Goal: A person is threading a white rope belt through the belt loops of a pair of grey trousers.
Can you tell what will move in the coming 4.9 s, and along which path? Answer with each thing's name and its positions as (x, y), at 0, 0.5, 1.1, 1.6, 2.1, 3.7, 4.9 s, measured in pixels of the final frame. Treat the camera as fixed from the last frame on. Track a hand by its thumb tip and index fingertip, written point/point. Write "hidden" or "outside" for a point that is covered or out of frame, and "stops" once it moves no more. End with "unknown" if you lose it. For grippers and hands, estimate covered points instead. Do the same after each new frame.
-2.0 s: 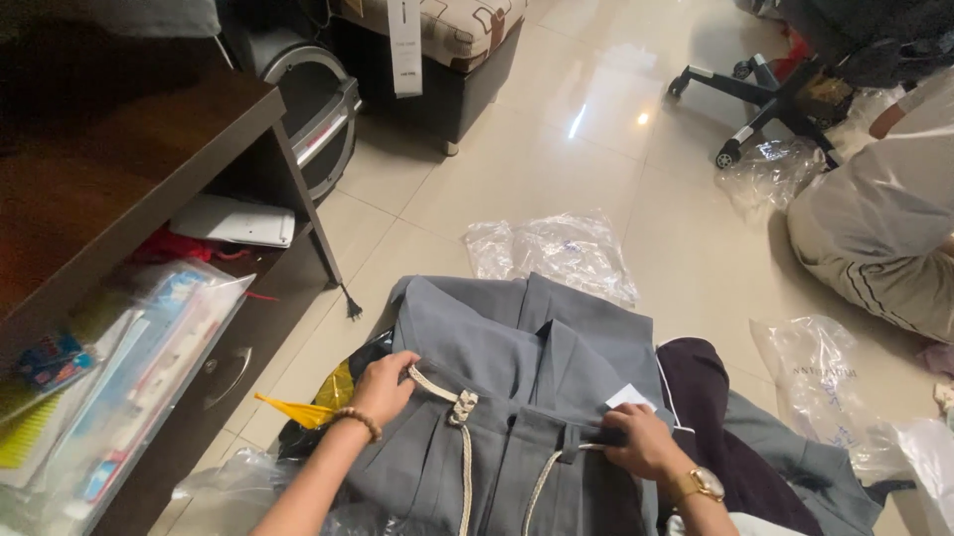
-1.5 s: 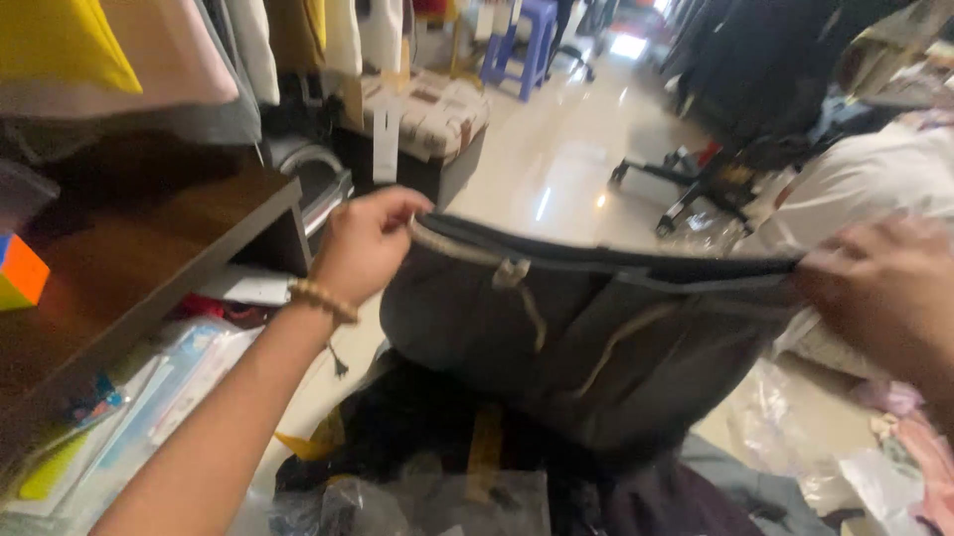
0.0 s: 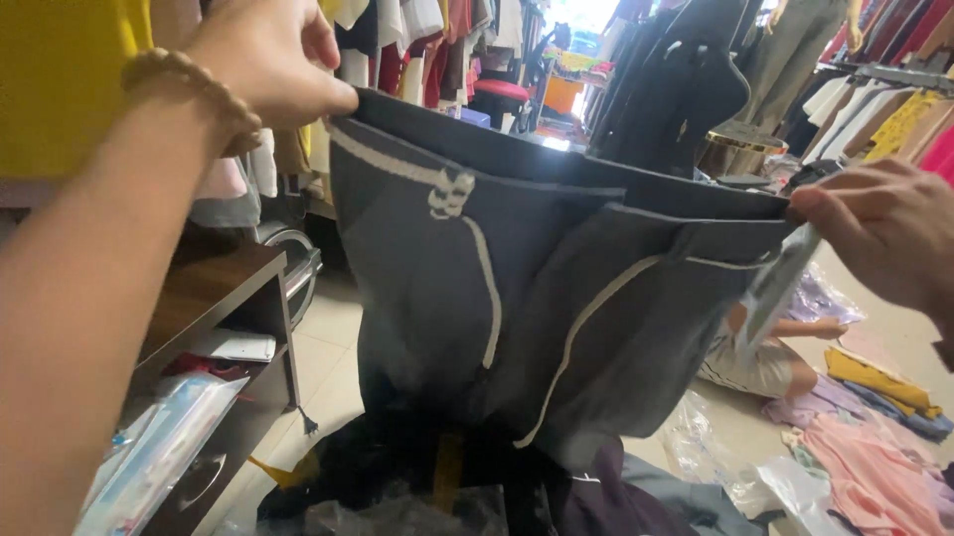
grey trousers: (544, 283) (518, 437) (417, 520) (419, 514) (417, 518) (426, 511) (434, 490)
white rope belt: (452, 197) (391, 455) (372, 513) (369, 513) (369, 513) outside outside
left hand: (348, 104)/(332, 82) (227, 391)/(291, 387) (332, 482)/(325, 493) (363, 513)/(357, 469) (329, 501)/(327, 490) outside outside
right hand: (801, 189)/(788, 222) (765, 347)/(747, 391) (491, 436)/(501, 427) (473, 515)/(480, 472) (498, 475)/(502, 462) outside (523, 526)/(523, 515)

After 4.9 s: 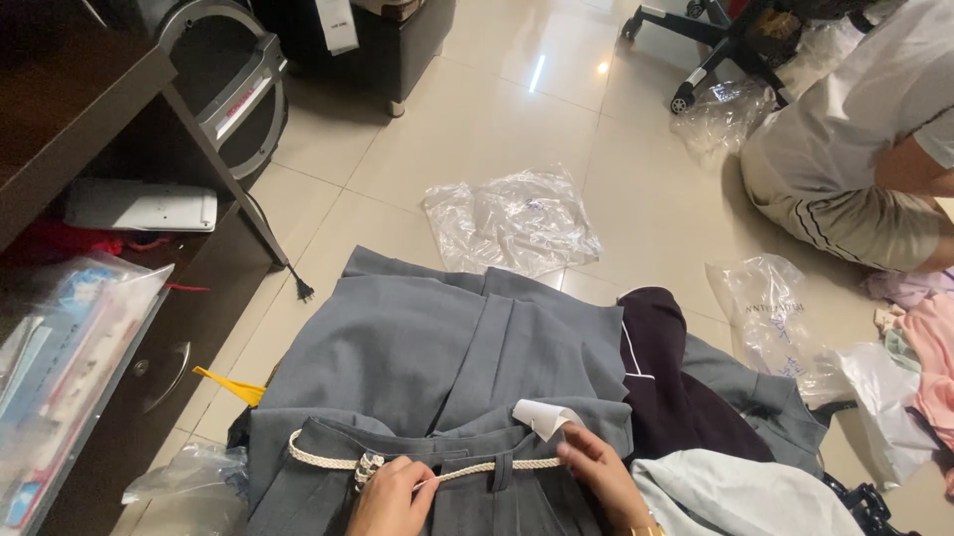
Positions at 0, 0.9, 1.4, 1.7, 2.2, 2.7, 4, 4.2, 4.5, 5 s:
white rope belt: (444, 475) (451, 489) (471, 486) (499, 486) (518, 472) (501, 467) stops
left hand: (434, 480)/(428, 490) (432, 505)/(426, 514) unknown
right hand: (560, 453)/(560, 434) (552, 441)/(554, 433) (563, 444)/(580, 431) (500, 502)/(503, 507) (542, 486)/(541, 491) (506, 481)/(508, 456) (519, 472)/(522, 477) (515, 472)/(523, 475) (509, 479)/(509, 472) (501, 477)/(504, 467)

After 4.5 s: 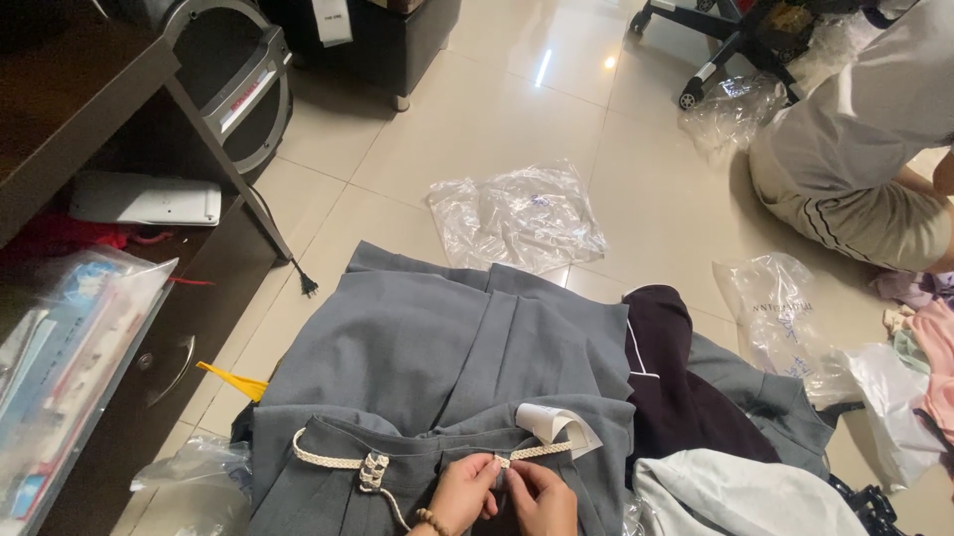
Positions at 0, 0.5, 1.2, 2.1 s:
white rope belt: (504, 462) (505, 463) (511, 469) (526, 456)
left hand: (497, 464)/(508, 471) (500, 472)/(513, 468) (494, 484)/(482, 490) (486, 517)/(481, 484)
right hand: (510, 476)/(510, 468) (502, 474)/(505, 463) (527, 463)/(527, 457) (576, 450)/(576, 441)

